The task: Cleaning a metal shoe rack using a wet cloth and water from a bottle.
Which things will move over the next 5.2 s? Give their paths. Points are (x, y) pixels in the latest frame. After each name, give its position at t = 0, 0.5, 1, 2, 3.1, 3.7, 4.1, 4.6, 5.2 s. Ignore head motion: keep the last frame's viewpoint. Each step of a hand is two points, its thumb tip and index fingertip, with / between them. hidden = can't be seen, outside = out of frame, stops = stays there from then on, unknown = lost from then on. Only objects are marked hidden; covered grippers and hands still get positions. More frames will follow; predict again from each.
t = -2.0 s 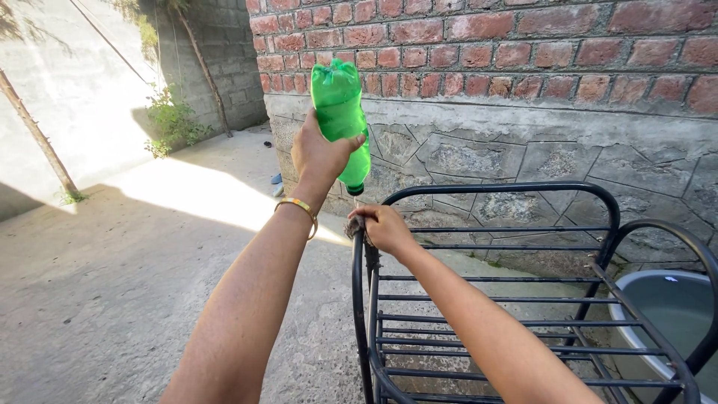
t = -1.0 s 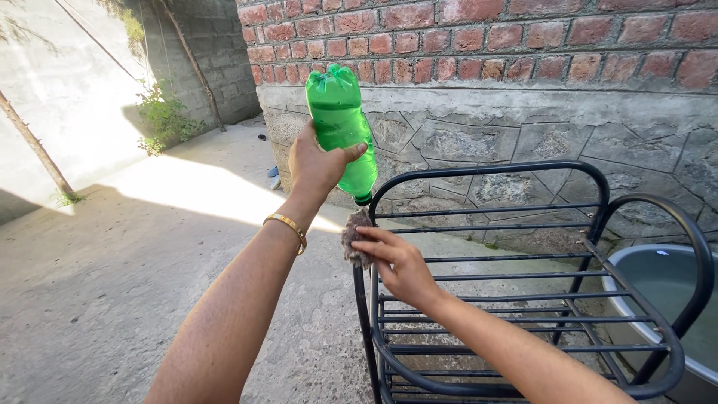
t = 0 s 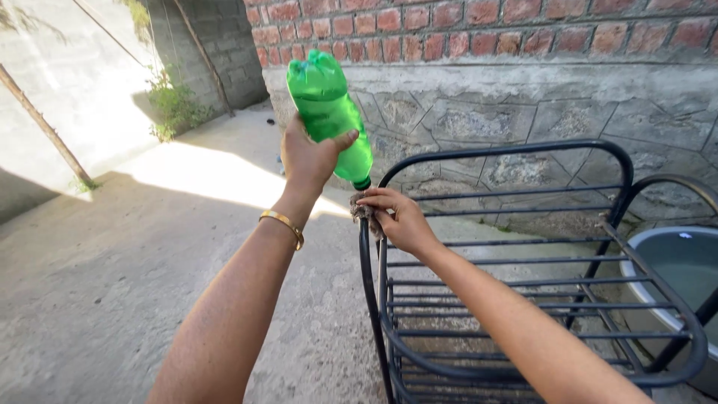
green plastic bottle: (331, 114) (318, 147) (325, 157) (369, 233) (497, 269) (626, 258) (674, 237) (678, 242) (681, 249)
brown cleaning cloth: (366, 211) (364, 245) (367, 281) (407, 336) (538, 351) (665, 318) (682, 295) (693, 308) (607, 295)
black bottle cap: (362, 184) (352, 217) (361, 222) (388, 299) (519, 346) hidden hidden hidden hidden
left hand: (355, 133)/(325, 110) (344, 166)/(312, 138) (351, 175)/(319, 151) (393, 262)/(364, 224) (525, 309)/(499, 265) (652, 292)/(624, 255) (698, 268)/(670, 232) (710, 276)/(678, 243) (713, 286)/(676, 235)
right hand: (376, 210)/(360, 202) (375, 271)/(357, 260) (379, 297)/(365, 288) (415, 350)/(406, 330) (553, 364)/(538, 344) (668, 347)/(657, 325) (684, 309)/(672, 291) (688, 316)/(672, 295) (667, 309)/(653, 293)

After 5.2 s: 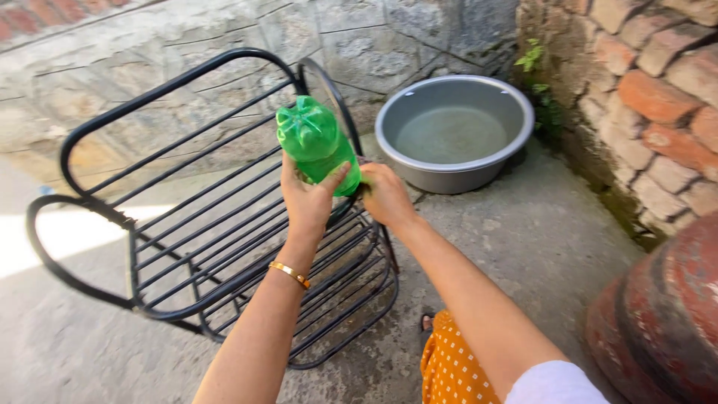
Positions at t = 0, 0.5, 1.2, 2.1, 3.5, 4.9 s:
green plastic bottle: (319, 146) (76, 277) outside outside outside outside
brown cleaning cloth: (313, 202) (249, 230) hidden hidden (132, 284) (146, 249)
left hand: (347, 166)/(313, 135) (131, 284)/(64, 268) outside (23, 299)/outside (48, 288)/outside outside
right hand: (364, 185)/(352, 178) (256, 221)/(251, 204) (101, 315)/(98, 311) (100, 259)/(100, 245) (119, 277)/(112, 274) (137, 235)/(135, 229)

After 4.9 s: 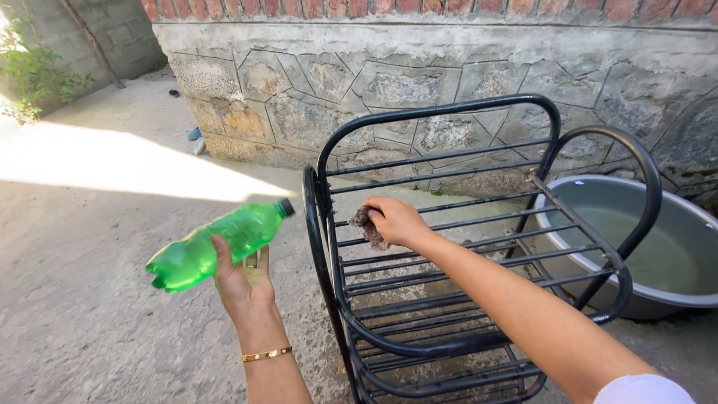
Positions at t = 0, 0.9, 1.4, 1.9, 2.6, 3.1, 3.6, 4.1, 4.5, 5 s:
green plastic bottle: (215, 245) (256, 223) (244, 225) (255, 229) (275, 110) (343, 117) (379, 138) (380, 136) (377, 140) (444, 125)
brown cleaning cloth: (368, 226) (343, 229) (330, 220) (336, 228) (360, 184) (365, 184) (364, 183) (401, 175) (359, 186) (440, 171)
black bottle cap: (286, 208) (320, 218) (321, 212) (327, 216) (351, 152) hidden hidden hidden hidden hidden
left hand: (218, 238)/(220, 231) (288, 220)/(267, 214) (280, 219)/(255, 212) (284, 223)/(260, 217) (311, 126)/(282, 107) (366, 142)/(341, 120) (391, 163)/(371, 124) (388, 166)/(367, 132) (392, 161)/(373, 127) (458, 153)/(447, 115)
right hand: (370, 212)/(365, 205) (361, 230)/(343, 222) (337, 219)/(327, 213) (345, 225)/(336, 219) (367, 183)/(359, 176) (374, 196)/(366, 175) (370, 182)/(366, 182) (404, 176)/(398, 169) (364, 185)/(360, 177) (448, 172)/(441, 164)

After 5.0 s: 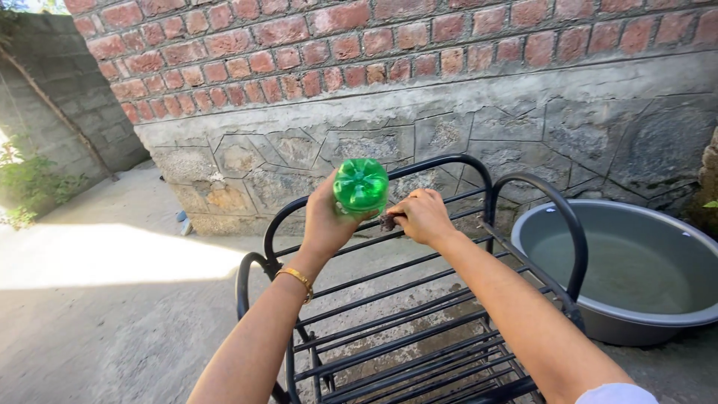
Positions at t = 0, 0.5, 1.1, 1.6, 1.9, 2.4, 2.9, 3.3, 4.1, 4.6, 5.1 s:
green plastic bottle: (361, 186) (407, 173) (422, 155) (436, 153) (435, 155) (435, 155) (431, 152) (434, 151) (413, 159) (336, 288) (336, 371)
brown cleaning cloth: (388, 220) (419, 213) (447, 205) (437, 208) (448, 208) (466, 207) (454, 217) (455, 217) (455, 217) (451, 346) (451, 346)
black bottle cap: hidden hidden (438, 201) (439, 202) (440, 203) (441, 204) (451, 201) (451, 196) (453, 205) (418, 304) (428, 335)
left hand: (379, 209)/(362, 177) (422, 198)/(405, 162) (442, 180)/(423, 156) (454, 176)/(433, 149) (453, 176)/(432, 147) (453, 177)/(432, 146) (451, 173)/(429, 151) (453, 172)/(431, 151) (440, 179)/(419, 158) (363, 291)/(340, 271) (328, 373)/(331, 347)
right hand: (395, 221)/(388, 214) (434, 210)/(425, 204) (463, 198)/(456, 195) (452, 202)/(449, 195) (473, 193)/(468, 191) (475, 210)/(470, 205) (468, 221)/(456, 212) (417, 242)/(402, 231) (470, 222)/(460, 212) (480, 229)/(473, 225) (441, 332)/(422, 315)

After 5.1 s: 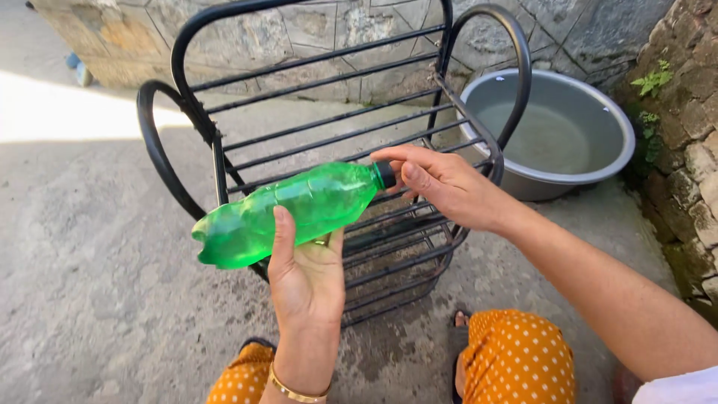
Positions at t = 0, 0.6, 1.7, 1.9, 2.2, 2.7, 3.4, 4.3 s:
green plastic bottle: (289, 211) (375, 312) (376, 349) (381, 342) (397, 332) (437, 275) (414, 294) (220, 281)
black bottle cap: (386, 174) (373, 262) (400, 326) (408, 322) (434, 284) (515, 279) hidden hidden
black metal shoe rack: (342, 168) (342, 168) (342, 168) (342, 168) (342, 168) (342, 168) (342, 168) (325, 163)
left hand: (282, 211)/(281, 191) (389, 347)/(346, 320) (383, 371)/(396, 330) (388, 366)/(399, 321) (405, 357)/(411, 313) (452, 296)/(441, 267) (432, 313)/(412, 279) (248, 290)/(217, 239)
right hand: (400, 171)/(380, 158) (348, 271)/(386, 258) (399, 347)/(392, 317) (409, 339)/(404, 319) (438, 302)/(430, 281) (506, 283)/(515, 279) (522, 141)/(506, 134) (508, 26)/(494, 72)

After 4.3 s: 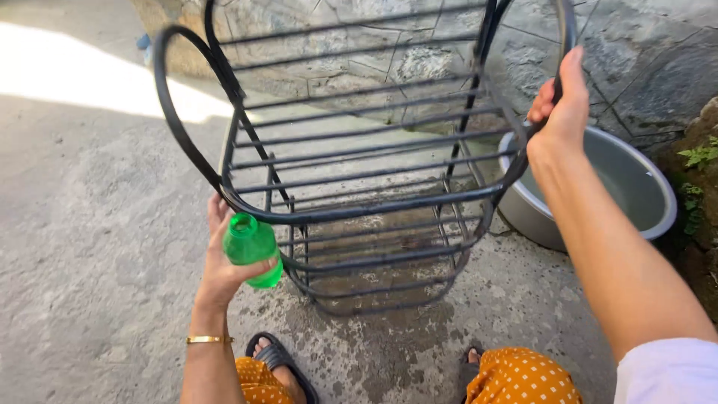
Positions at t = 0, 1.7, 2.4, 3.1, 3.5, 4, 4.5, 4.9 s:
green plastic bottle: (254, 250) (223, 265) (265, 43) (263, 16) (278, 15) (300, 24) (385, 39) (379, 56)
brown cleaning cloth: hidden (485, 150) (360, 21) (354, 24) (322, 37) (390, 54) (416, 61) (419, 72)
black metal shoe rack: (368, 163) (328, 157) stops
left hand: (277, 264)/(258, 210) (246, 270)/(221, 254) (287, 66)/(255, 21) (303, 38)/outside (313, 35)/outside (333, 46)/(322, 0) (410, 60)/(400, 24) (402, 75)/(398, 37)
right hand: (579, 52)/(556, 96) (493, 144)/(500, 140) (386, 9)/outside (361, 24)/(363, 19) (338, 38)/(331, 38) (398, 49)/(398, 39) (424, 59)/(426, 58) (428, 55)/(428, 60)

